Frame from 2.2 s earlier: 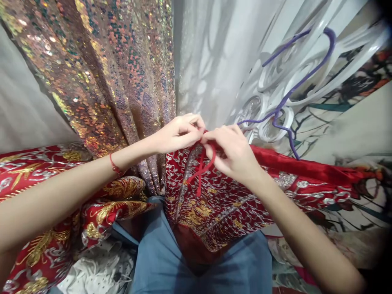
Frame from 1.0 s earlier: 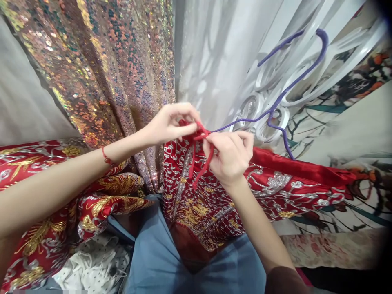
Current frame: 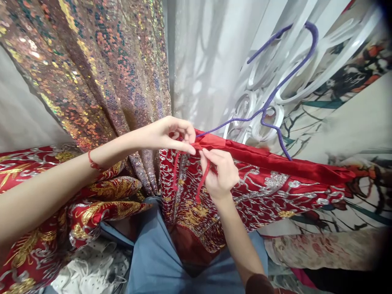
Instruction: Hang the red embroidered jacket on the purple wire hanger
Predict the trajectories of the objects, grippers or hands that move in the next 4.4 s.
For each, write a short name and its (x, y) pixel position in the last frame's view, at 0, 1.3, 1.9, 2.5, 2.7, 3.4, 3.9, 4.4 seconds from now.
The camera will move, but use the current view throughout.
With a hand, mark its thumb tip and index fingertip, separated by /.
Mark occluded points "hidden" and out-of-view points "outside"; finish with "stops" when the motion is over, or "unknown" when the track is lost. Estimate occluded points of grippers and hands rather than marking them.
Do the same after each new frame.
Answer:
red embroidered skirt with ties: (214, 196) (204, 209) (206, 206) (204, 211) (204, 210) (206, 208) (206, 203) (212, 195)
left hand: (196, 153)/(191, 148) (189, 126)/(179, 132) (178, 132)/(169, 138) (191, 156)/(188, 156) (187, 158)/(189, 155) (189, 142)/(189, 139) (192, 137)/(184, 148) (168, 136)/(163, 135)
right hand: (201, 155)/(200, 151) (195, 184)/(185, 159) (208, 144)/(208, 154) (208, 149)/(195, 145) (195, 151)/(189, 141) (193, 137)/(189, 132) (198, 135)/(197, 134) (220, 145)/(218, 144)

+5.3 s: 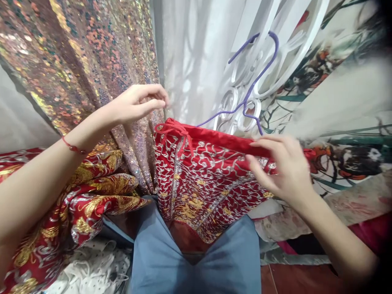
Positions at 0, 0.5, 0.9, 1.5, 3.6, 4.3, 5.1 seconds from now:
red and gold embroidered jacket: (64, 208) (64, 208) (64, 208) (64, 208) (138, 185) (138, 182) (137, 177)
red embroidered skirt with ties: (211, 180) (215, 179) (215, 185) hidden hidden (229, 211) (212, 199)
left hand: (166, 112)/(168, 114) (164, 126)/(164, 125) (169, 131)/(166, 121) (62, 275)/(23, 207) (124, 154)/(115, 128) unknown
right hand: (249, 157)/(251, 144) (296, 164)/(301, 161) (278, 148)/(288, 135) (212, 208)/(213, 178) (157, 154)/(160, 154) (165, 152)/(162, 136) (215, 154)/(200, 138)

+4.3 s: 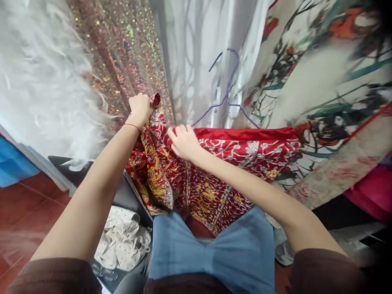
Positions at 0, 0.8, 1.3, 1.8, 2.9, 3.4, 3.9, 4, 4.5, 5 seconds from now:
red and gold embroidered jacket: (155, 166) (154, 163) (166, 162) (161, 169) (160, 142) (150, 147) (163, 160) (166, 161) (168, 161) (169, 162)
right hand: (173, 139)/(171, 128) (202, 130)/(193, 122) (220, 123)/(226, 134) (208, 126)/(218, 137) (214, 119)/(215, 123) (217, 118)/(223, 122) (258, 134)/(253, 136) (255, 132)/(247, 132) (257, 135)/(256, 127) unknown

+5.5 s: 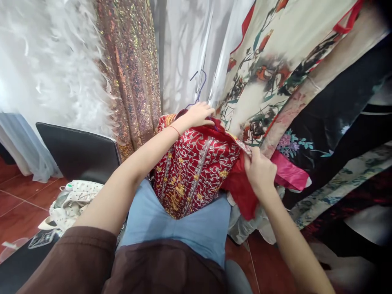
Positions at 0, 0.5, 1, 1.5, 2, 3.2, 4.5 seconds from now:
red and gold embroidered jacket: (224, 143) (210, 151) (193, 120) (185, 151) (188, 154) (190, 147) (190, 146)
left hand: (212, 122)/(211, 116) (188, 131)/(186, 111) (142, 110)/(141, 109) (168, 146)/(169, 141) (185, 145)/(183, 137) (168, 184)/(167, 185) (177, 191)/(176, 195)
right hand: (249, 151)/(251, 150) (204, 153)/(209, 151) (243, 129)/(240, 137) (198, 154)/(198, 154) (193, 146)/(194, 145) (190, 192)/(188, 193) (177, 195)/(178, 196)

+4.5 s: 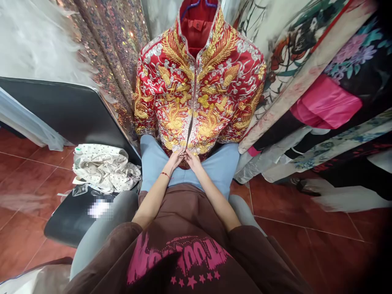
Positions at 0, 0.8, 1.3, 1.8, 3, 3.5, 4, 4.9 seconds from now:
left hand: (185, 147)/(184, 150) (185, 147)/(186, 151) (185, 147)/(186, 151) (187, 148)/(187, 151) (177, 139)/(176, 146) (178, 140)/(175, 154) (181, 143)/(177, 155) (187, 145)/(185, 144)
right hand: (185, 150)/(186, 151) (185, 150)/(186, 152) (185, 151)/(187, 152) (187, 150)/(188, 151) (181, 147)/(185, 142) (184, 148)/(187, 144) (184, 148)/(186, 143) (180, 148)/(183, 158)

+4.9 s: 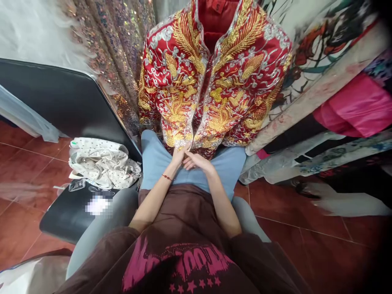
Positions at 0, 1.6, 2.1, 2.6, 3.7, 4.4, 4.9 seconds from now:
red and gold embroidered jacket: (203, 86) (205, 88) (206, 95) (209, 93) (212, 85) (212, 73) (212, 72)
left hand: (191, 143)/(189, 142) (190, 141)/(191, 142) (194, 143)/(192, 142) (195, 145)/(192, 148) (194, 127)/(197, 130) (205, 93)/(205, 98) (207, 98)/(206, 101)
right hand: (184, 146)/(187, 157) (192, 135)/(190, 141) (195, 130)/(192, 136) (195, 121)/(192, 124) (197, 104)/(194, 109) (209, 76)/(204, 83) (214, 41)/(207, 55)

